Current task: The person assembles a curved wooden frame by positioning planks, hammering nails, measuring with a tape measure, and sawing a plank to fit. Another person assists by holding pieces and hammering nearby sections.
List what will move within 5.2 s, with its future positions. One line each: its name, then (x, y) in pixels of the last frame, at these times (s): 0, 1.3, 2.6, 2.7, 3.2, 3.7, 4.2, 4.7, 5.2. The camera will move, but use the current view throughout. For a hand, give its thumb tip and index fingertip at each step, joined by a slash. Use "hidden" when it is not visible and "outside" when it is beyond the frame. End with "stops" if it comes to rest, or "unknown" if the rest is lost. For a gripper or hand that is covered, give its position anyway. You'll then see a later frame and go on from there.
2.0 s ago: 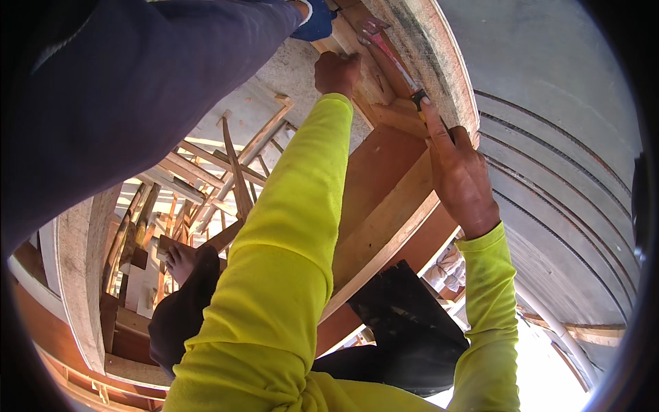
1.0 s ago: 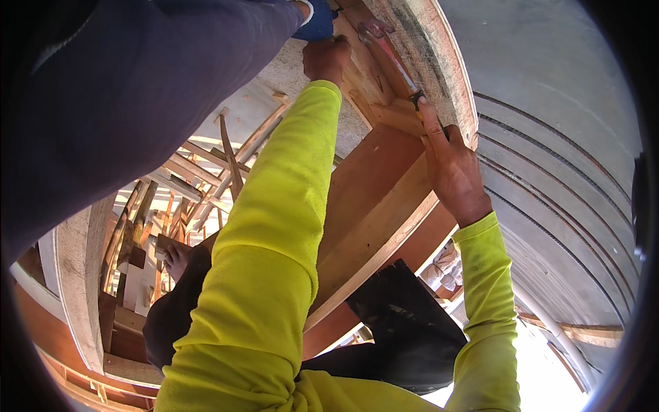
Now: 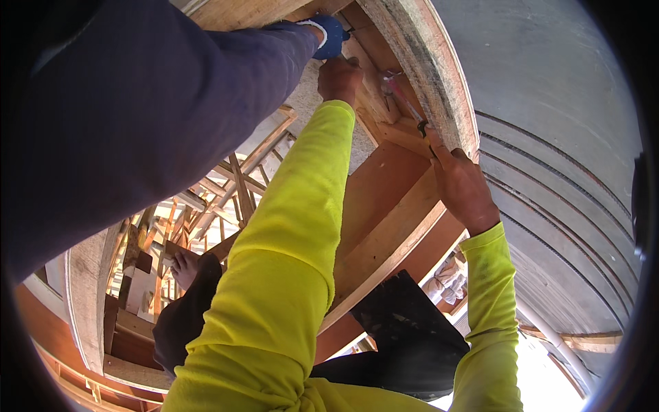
red claw hammer with black and yellow grip: (414, 113) (416, 86) (413, 98) (416, 85) (418, 118) (407, 100) (414, 105) (412, 111) (419, 94)
right hand: (434, 156)/(423, 119) (442, 156)/(429, 112) (440, 158)/(427, 118) (441, 154)/(429, 111) (445, 166)/(432, 128) (431, 158)/(425, 119) (439, 157)/(428, 113) (436, 158)/(426, 120) (444, 159)/(432, 119)

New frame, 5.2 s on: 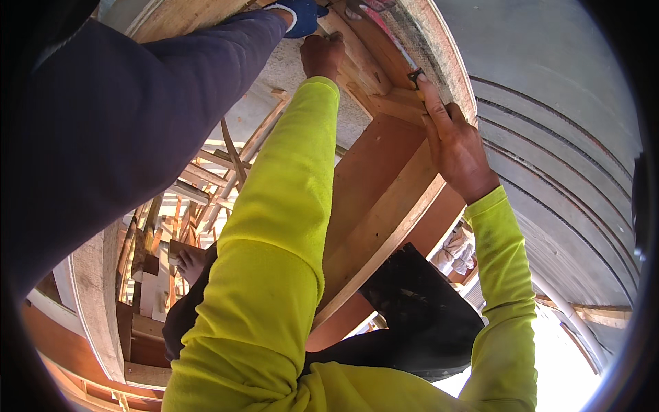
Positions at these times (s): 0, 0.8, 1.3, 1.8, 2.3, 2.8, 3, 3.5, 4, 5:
red claw hammer with black and yellow grip: (408, 62) (407, 92) (400, 60) (409, 92) (403, 57) (407, 96) (411, 67) (418, 97) (400, 61) (405, 60)
left hand: (340, 35)/(327, 49) (335, 30)/(325, 46) (336, 34)/(325, 48) (339, 35)/(321, 46) (338, 32)/(322, 44) (335, 34)/(322, 45) (335, 28)/(323, 36) (332, 27)/(317, 35) (335, 33)/(322, 45) (333, 29)/(324, 43)
right hand: (441, 127)/(424, 87) (432, 133)/(422, 99) (432, 127)/(422, 85) (441, 134)/(420, 96) (440, 119)/(424, 78) (434, 137)/(423, 100) (434, 126)/(426, 85) (439, 125)/(422, 91) (434, 127)/(422, 87) (434, 119)/(423, 77)

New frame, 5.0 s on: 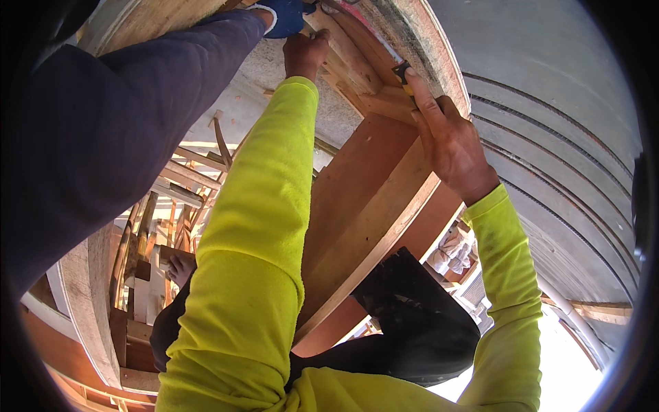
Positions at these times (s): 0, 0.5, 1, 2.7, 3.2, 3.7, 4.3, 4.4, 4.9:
red claw hammer with black and yellow grip: (394, 57) (400, 88) (399, 68) (403, 97) (433, 204) (343, 134) (398, 150) (429, 164) (482, 127)
left hand: (322, 27)/(313, 43) (319, 25)/(305, 38) (326, 33)/(312, 44) (326, 36)/(314, 53) (312, 78)/(312, 86) (286, 166)/(291, 166) (304, 251)/(303, 249) (309, 254)/(307, 249) (324, 257)/(322, 251)
right hand: (426, 118)/(413, 74) (432, 126)/(407, 87) (439, 131)/(416, 87) (438, 135)/(414, 97) (453, 259)/(462, 226) (387, 156)/(364, 138) (458, 173)/(431, 142) (485, 185)/(467, 154) (522, 154)/(509, 128)

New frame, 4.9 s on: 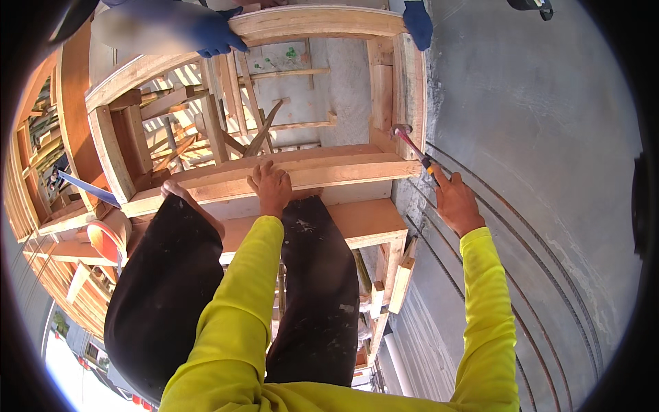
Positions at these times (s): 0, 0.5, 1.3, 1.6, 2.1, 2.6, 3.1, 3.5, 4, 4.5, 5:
red claw hammer with black and yellow grip: (418, 153) (336, 114) (417, 103) (431, 96) (427, 94) (430, 89) (434, 92) (350, 116) (389, 48) (357, 60) (369, 72)
metal nail: hidden hidden (277, 185) (274, 187) (255, 180) (242, 175) (247, 146) (289, 134) (332, 98) (334, 89) (333, 92)
left hand: (285, 176)/(285, 176) (293, 188)/(293, 187) (294, 189)/(298, 191) (289, 184)/(293, 186) (269, 180)/(270, 175) (279, 168)/(279, 162) (318, 130)/(318, 123) (319, 140)/(318, 135) (372, 94)/(371, 91) (377, 76)/(378, 73) (377, 77)/(376, 74)
right hand: (439, 190)/(435, 164) (382, 131)/(362, 114) (439, 139)/(433, 110) (453, 121)/(449, 97) (449, 123)/(445, 100) (455, 107)/(445, 86) (448, 108)/(435, 86) (378, 123)/(367, 107) (417, 53)/(403, 44) (378, 55)/(351, 53) (393, 59)/(366, 65)

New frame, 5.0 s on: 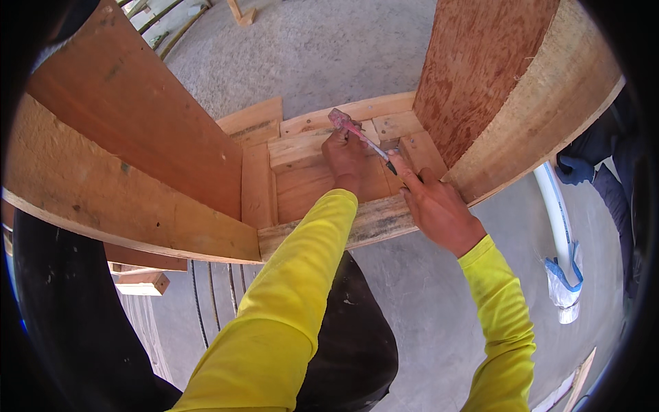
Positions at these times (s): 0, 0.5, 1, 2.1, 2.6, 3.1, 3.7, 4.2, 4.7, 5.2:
red claw hammer with black and yellow grip: (380, 152) (366, 155) (377, 153) (371, 148) (363, 137) (336, 117) (368, 149) (357, 155) (301, 153) (330, 162)
left hand: (355, 125)/(359, 122) (356, 128)/(359, 126) (353, 125)/(353, 120) (307, 170)/(304, 152) (312, 191)/(305, 160) (314, 194)/(304, 157) (315, 200)/(305, 160) (309, 195)/(299, 156) stops
right hand: (409, 196)/(394, 153) (412, 199)/(386, 156) (416, 198)/(388, 157) (409, 195)/(379, 151) (404, 183)/(378, 138) (385, 171)/(362, 121) (393, 195)/(362, 151) (386, 199)/(359, 158) (379, 200)/(346, 161) (382, 199)/(348, 155)

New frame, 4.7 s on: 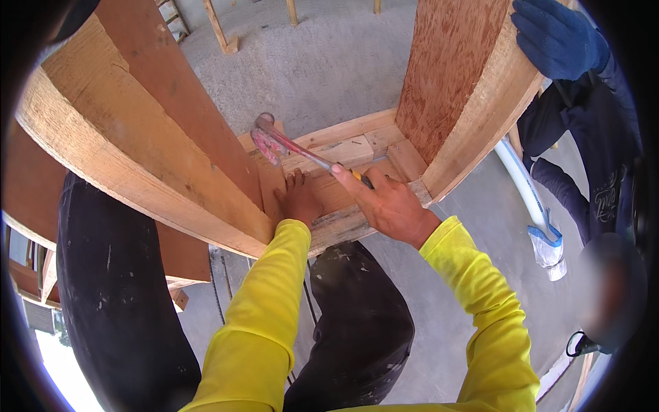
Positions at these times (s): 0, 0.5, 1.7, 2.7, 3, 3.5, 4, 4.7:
red claw hammer with black and yellow grip: (321, 163) (343, 168) (362, 155) (378, 120) (385, 151) (410, 156) (412, 249) (442, 199)
right hand: (381, 193)/(358, 165) (383, 192)/(357, 161) (386, 184)/(369, 154) (396, 167)/(386, 131) (404, 185)/(396, 154) (410, 192)/(417, 163) (387, 275)/(395, 264) (429, 218)/(438, 202)

